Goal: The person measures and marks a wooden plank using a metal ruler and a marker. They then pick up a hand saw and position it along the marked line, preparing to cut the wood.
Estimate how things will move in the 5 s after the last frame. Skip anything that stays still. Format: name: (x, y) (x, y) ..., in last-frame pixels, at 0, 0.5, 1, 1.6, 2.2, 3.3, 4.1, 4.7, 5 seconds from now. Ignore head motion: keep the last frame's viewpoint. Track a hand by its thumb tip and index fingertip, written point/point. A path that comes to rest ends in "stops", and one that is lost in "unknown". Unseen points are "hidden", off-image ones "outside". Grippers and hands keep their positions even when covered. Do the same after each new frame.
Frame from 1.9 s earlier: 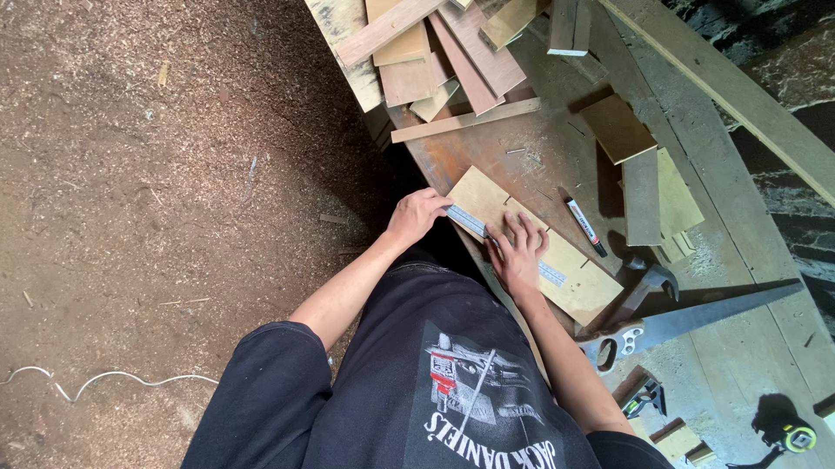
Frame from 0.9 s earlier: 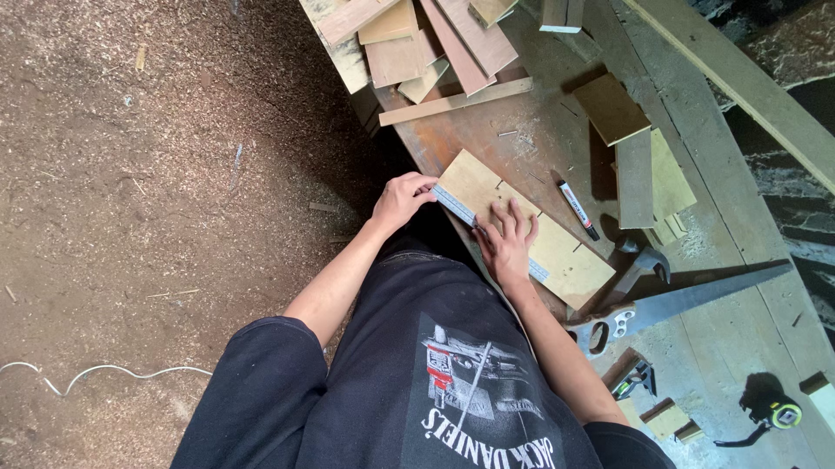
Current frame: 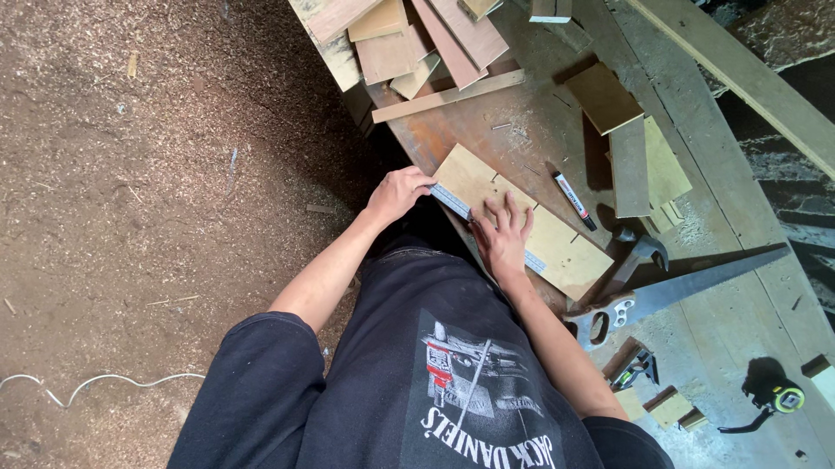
metal ruler: (487, 228) (487, 226) (487, 219) (480, 205) stops
left hand: (429, 191)/(433, 179) (429, 191)/(433, 179) (433, 181)/(436, 170) (435, 161)/(441, 156) (436, 171)/(432, 138) (438, 154)/(438, 153) (452, 160)/(453, 161) (450, 183)/(454, 162) (454, 181)/(455, 152)
right hand: (473, 229)/(474, 212) (477, 231)/(474, 211) (474, 221)/(477, 203) (490, 235)/(486, 207) stops

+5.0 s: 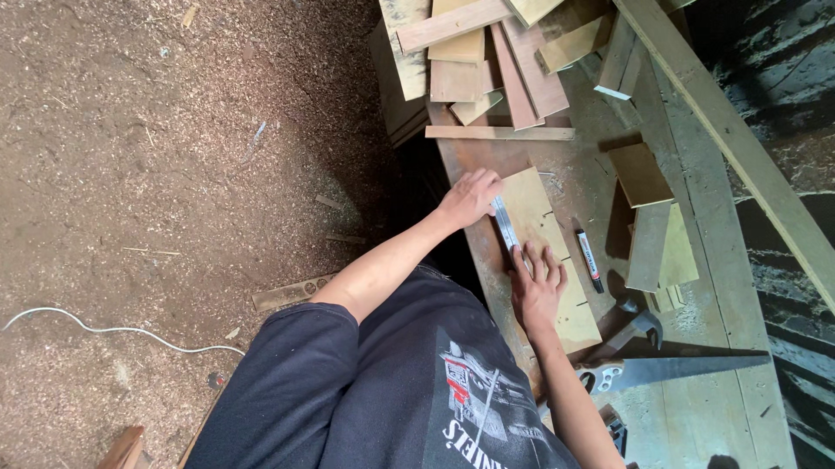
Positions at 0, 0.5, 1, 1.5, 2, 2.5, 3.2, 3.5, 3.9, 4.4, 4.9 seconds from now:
metal ruler: (510, 240) (509, 234) (511, 235) (508, 238) (509, 238) (507, 258) (510, 272) (510, 269) (522, 276) stops
left hand: (493, 213)/(503, 187) (494, 212)/(498, 168) (495, 199)/(500, 180) (493, 196)/(497, 180) (488, 195)/(493, 185) (476, 217)/(494, 210) (485, 212)/(489, 213) (481, 212)/(489, 214) (490, 217)/(501, 216) stops
right hand: (514, 278)/(516, 247) (514, 276)/(516, 248) (514, 276)/(516, 248) (514, 277)/(515, 248) (512, 275)/(515, 248) (505, 284)/(512, 263) (502, 272)/(521, 266) (508, 287)/(526, 287) (525, 308)/(541, 310) (532, 314)/(546, 314) (526, 311)/(544, 312)

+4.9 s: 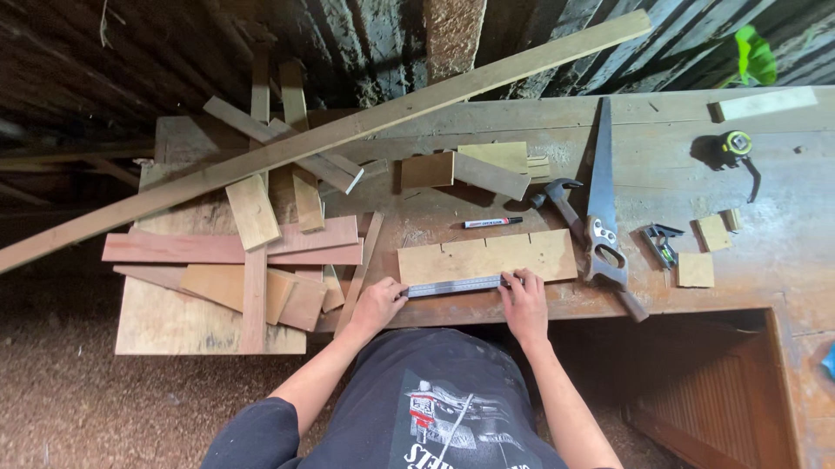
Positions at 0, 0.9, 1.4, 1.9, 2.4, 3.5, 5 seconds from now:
metal ruler: (463, 284) (460, 284) (458, 283) (462, 283) (459, 282) (458, 280) (445, 272)
left hand: (405, 298)/(406, 288) (400, 297)/(397, 281) (401, 297)/(401, 281) (402, 298)/(403, 288) (400, 299)/(401, 290) (398, 293)/(399, 283) (384, 277)/(384, 270)
right hand: (502, 289)/(505, 274) (495, 284)/(517, 269) (494, 284)/(517, 267) (499, 287)/(512, 269) (499, 283)/(512, 267) (496, 285)/(511, 267) (504, 272)/(509, 258)

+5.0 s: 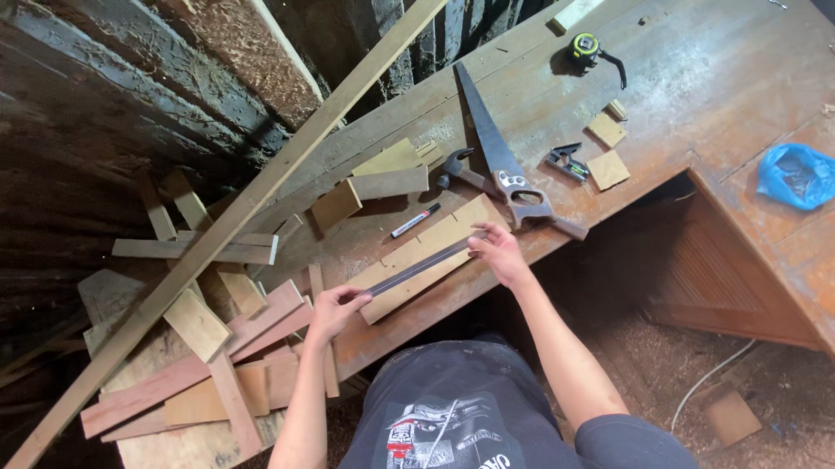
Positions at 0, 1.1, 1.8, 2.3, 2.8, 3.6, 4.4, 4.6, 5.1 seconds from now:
metal ruler: (420, 267) (466, 258) (476, 248) stops
left hand: (367, 298)/(366, 291) (419, 300)/(415, 274) (420, 287)/(428, 270) (422, 286)/(427, 271) (424, 288)/(427, 270) (422, 286)/(425, 271) (419, 289)/(416, 275) stops
right hand: (474, 241)/(474, 226) (470, 250)/(473, 252) (508, 232)/(535, 218) (507, 230)/(524, 220) stops

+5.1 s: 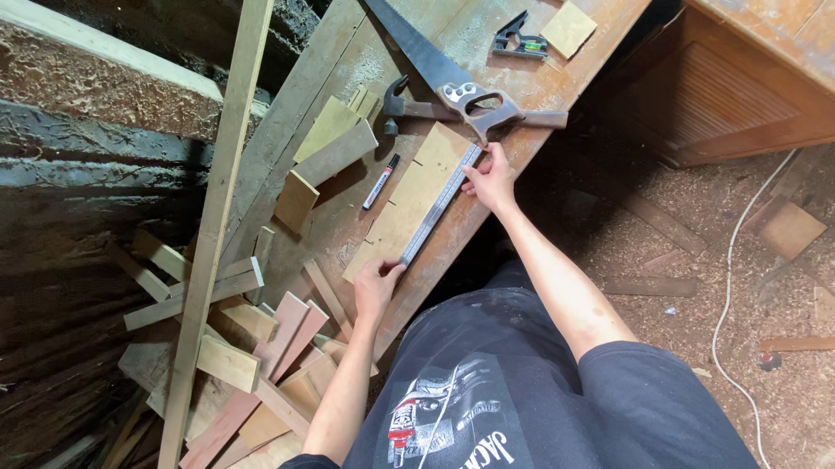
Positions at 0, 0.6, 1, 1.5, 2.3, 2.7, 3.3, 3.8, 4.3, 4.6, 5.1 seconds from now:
black and white marker: (381, 181) (381, 181) (379, 183) (420, 247) (489, 158) (485, 146) (494, 150) stops
left hand: (401, 267)/(395, 263) (398, 259)/(389, 255) (374, 201)/(368, 192) (429, 256)/(421, 241) (421, 261)/(409, 254) (424, 260)/(409, 251) (419, 268)/(408, 255) (422, 264)/(412, 251) stops
right hand: (465, 167)/(478, 147) (469, 166)/(489, 152) (464, 231)/(474, 220) (431, 236)/(425, 222) (476, 176)/(492, 156) (473, 172)/(492, 165) (483, 168)/(494, 156) (485, 163)/(499, 160) (488, 162)/(503, 164) (494, 162)/(499, 162) (501, 163)/(501, 153)

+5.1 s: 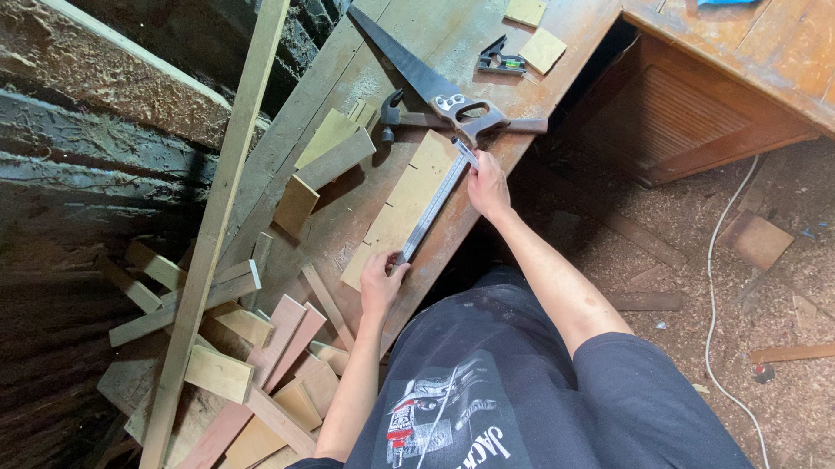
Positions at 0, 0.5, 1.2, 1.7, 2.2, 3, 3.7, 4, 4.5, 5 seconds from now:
metal ruler: (432, 211) (434, 209) (437, 211) (422, 213) (393, 232) (372, 258) (367, 250) stops
black and white marker: (468, 155) (464, 153) (467, 148) (446, 148) (411, 165) (376, 202) stops
left hand: (407, 265)/(398, 252) (409, 265)/(399, 251) (412, 266)/(404, 253) (398, 259)/(390, 255) (362, 276)/(355, 271) (358, 291)/(341, 289) (358, 284)/(339, 281) (358, 280)/(342, 277) stops
right hand: (475, 169)/(475, 160) (474, 168)/(474, 154) (460, 174)/(476, 159) (448, 175)/(461, 153) (425, 180)/(433, 163) (395, 230)/(384, 213) (391, 223)/(377, 213) stops

